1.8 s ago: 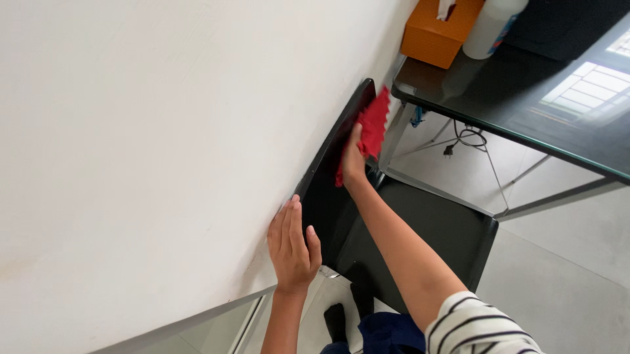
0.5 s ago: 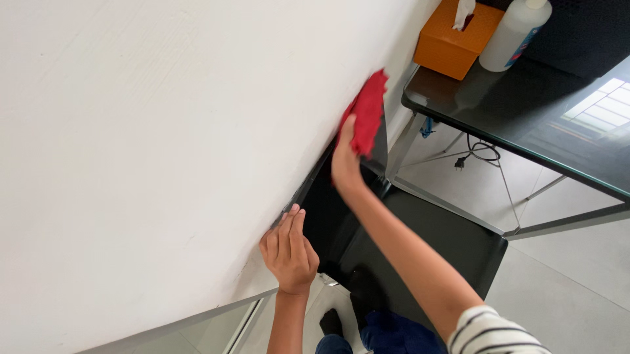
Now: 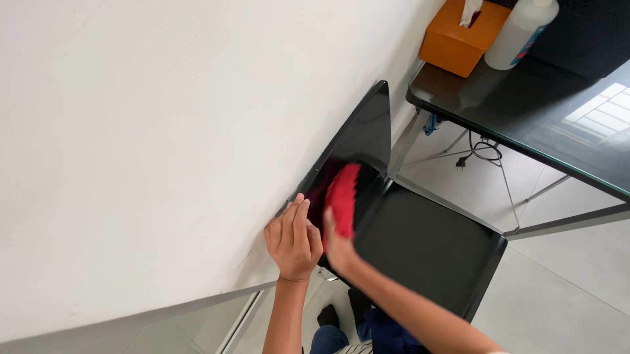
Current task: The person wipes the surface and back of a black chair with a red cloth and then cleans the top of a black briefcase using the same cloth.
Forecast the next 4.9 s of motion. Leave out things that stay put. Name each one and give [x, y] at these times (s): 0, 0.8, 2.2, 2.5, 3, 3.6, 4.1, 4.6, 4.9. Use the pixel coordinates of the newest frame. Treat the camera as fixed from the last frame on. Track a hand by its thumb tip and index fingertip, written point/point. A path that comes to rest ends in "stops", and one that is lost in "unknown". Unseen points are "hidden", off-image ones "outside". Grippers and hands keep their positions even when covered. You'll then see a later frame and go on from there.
red cloth: [342, 200] [323, 199] [342, 185] [381, 104] [361, 170] [329, 225] [342, 237] [364, 185] [339, 242]
left hand: [302, 219]/[304, 199] [310, 227]/[303, 205] [309, 224]/[304, 203] [309, 224]/[305, 203] [318, 234]/[304, 209] [307, 270]/[298, 243] [313, 263]/[306, 239] [310, 258]/[306, 225] [302, 249]/[320, 222]
right hand: [331, 210]/[337, 188] [318, 214]/[313, 187] [332, 198]/[322, 173] [363, 120]/[365, 101] [358, 183]/[354, 162] [318, 241]/[319, 217] [330, 248]/[337, 231] [352, 197]/[356, 175] [331, 252]/[332, 231]

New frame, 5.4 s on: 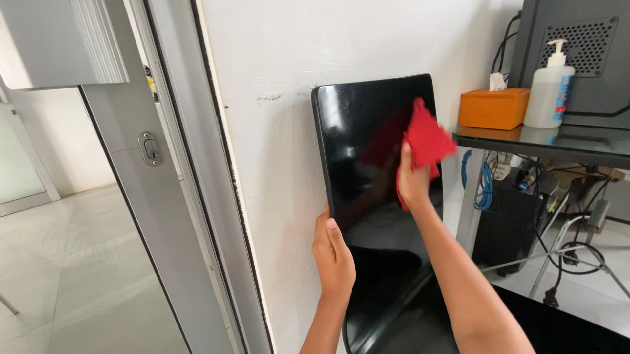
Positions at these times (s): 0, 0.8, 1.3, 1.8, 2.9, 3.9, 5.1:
red cloth: [425, 143] [426, 141] [388, 234] [441, 165] [440, 260] [369, 308] outside
left hand: [329, 220]/[335, 202] [333, 220]/[339, 207] [335, 222]/[342, 214] [335, 221]/[344, 237] [334, 222]/[341, 238] [336, 221]/[343, 234] [352, 301]/[352, 313]
right hand: [405, 146]/[410, 136] [410, 145]/[416, 136] [371, 250]/[387, 226] [431, 160]/[437, 158] [420, 252]/[428, 252] [356, 333]/[363, 298] outside

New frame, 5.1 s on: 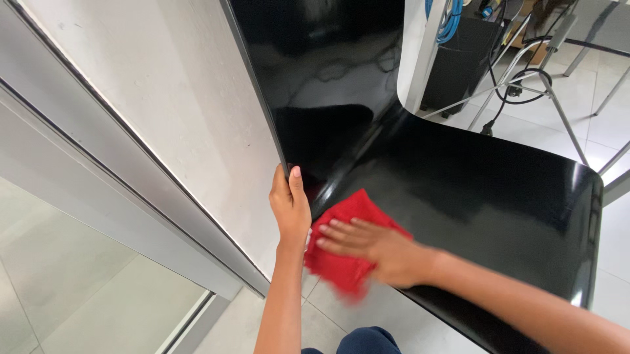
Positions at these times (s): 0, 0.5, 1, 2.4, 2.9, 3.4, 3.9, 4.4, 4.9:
red cloth: [351, 242] [351, 212] [373, 163] [472, 190] [402, 207] [450, 162] [581, 150] [477, 225] [604, 257]
left hand: [293, 166]/[296, 178] [294, 166]/[298, 168] [296, 167]/[302, 166] [413, 224]/[392, 192] [406, 214]/[375, 181] [411, 216]/[381, 183] [411, 217]/[383, 184] [414, 218]/[387, 185] [415, 218]/[388, 187]
right hand: [358, 265]/[333, 228] [359, 247]/[330, 211] [357, 186]/[371, 146] [462, 212]/[455, 178] [396, 236]/[380, 203] [429, 192]/[438, 156] [564, 169]/[577, 147] [491, 261]/[475, 218] [580, 269]/[579, 258]

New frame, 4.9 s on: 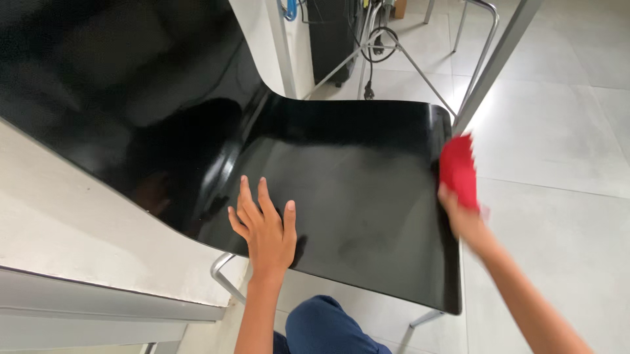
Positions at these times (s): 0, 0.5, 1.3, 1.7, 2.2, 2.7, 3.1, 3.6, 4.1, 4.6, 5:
red cloth: [459, 174] [441, 127] [408, 135] [331, 216] [347, 132] [409, 142] [382, 221] [436, 121] [415, 171] [282, 139] [383, 157]
left hand: [290, 202]/[261, 179] [301, 204]/[272, 182] [294, 203]/[267, 178] [279, 205]/[246, 180] [287, 206]/[251, 178] [283, 203]/[253, 179] [276, 198]/[250, 179] [281, 199]/[257, 179] [282, 199]/[259, 180] [277, 197]/[246, 179] [281, 202]/[248, 179]
right hand: [446, 190]/[445, 181] [420, 140]/[428, 117] [384, 148]/[396, 117] [340, 253]/[313, 218] [316, 149]/[327, 113] [393, 155]/[401, 120] [364, 253]/[363, 223] [421, 120]/[431, 105] [416, 187]/[413, 149] [255, 163]/[261, 124] [365, 179]/[363, 140]

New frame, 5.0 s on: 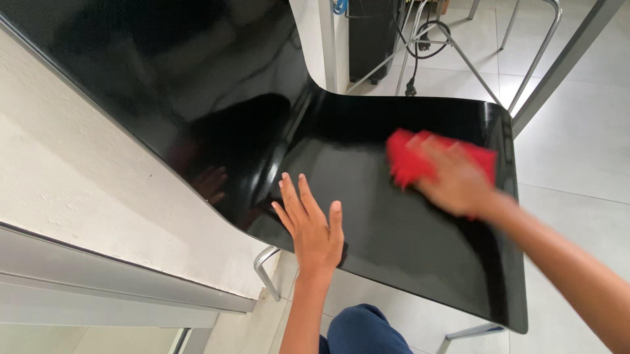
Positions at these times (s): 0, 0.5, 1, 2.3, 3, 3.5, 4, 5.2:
red cloth: [437, 161] [325, 131] [397, 115] [337, 245] [339, 246] [355, 246] [596, 273] [490, 246]
left hand: [336, 202]/[300, 177] [333, 200]/[295, 177] [338, 200]/[297, 177] [303, 272]/[274, 247] [283, 343]/[256, 310] [314, 311]/[288, 275] [370, 294]/[346, 256] [426, 250]/[399, 209]
right hand: [416, 183]/[415, 143] [295, 151]/[302, 116] [366, 125]/[380, 113] [319, 292]/[294, 252] [319, 291]/[282, 253] [339, 287]/[306, 232] [579, 287]/[577, 268] [508, 294]/[483, 226]

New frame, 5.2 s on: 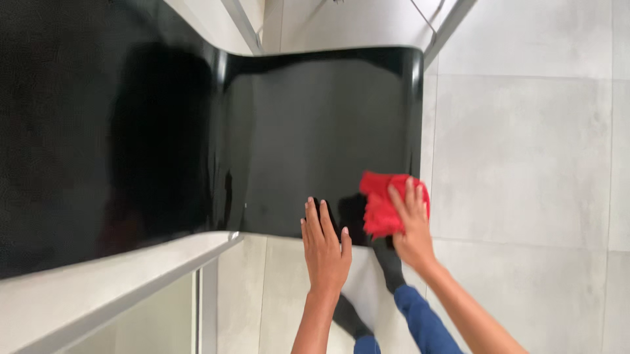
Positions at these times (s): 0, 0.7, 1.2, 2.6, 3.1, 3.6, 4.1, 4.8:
red cloth: [393, 204] [382, 187] [389, 73] [287, 214] [317, 79] [282, 82] [296, 207] outside
left hand: [343, 230]/[323, 203] [335, 195]/[311, 174] [319, 195]/[299, 176] [271, 238]/[238, 247] [268, 236]/[243, 237] [264, 252]/[240, 248] [269, 241]/[250, 233] outside
right hand: [402, 233]/[388, 191] [395, 220]/[369, 180] [392, 99]/[377, 58] [302, 248]/[265, 238] [301, 114]/[299, 73] [298, 105]/[279, 83] [323, 232]/[286, 216] [310, 350]/[302, 306]

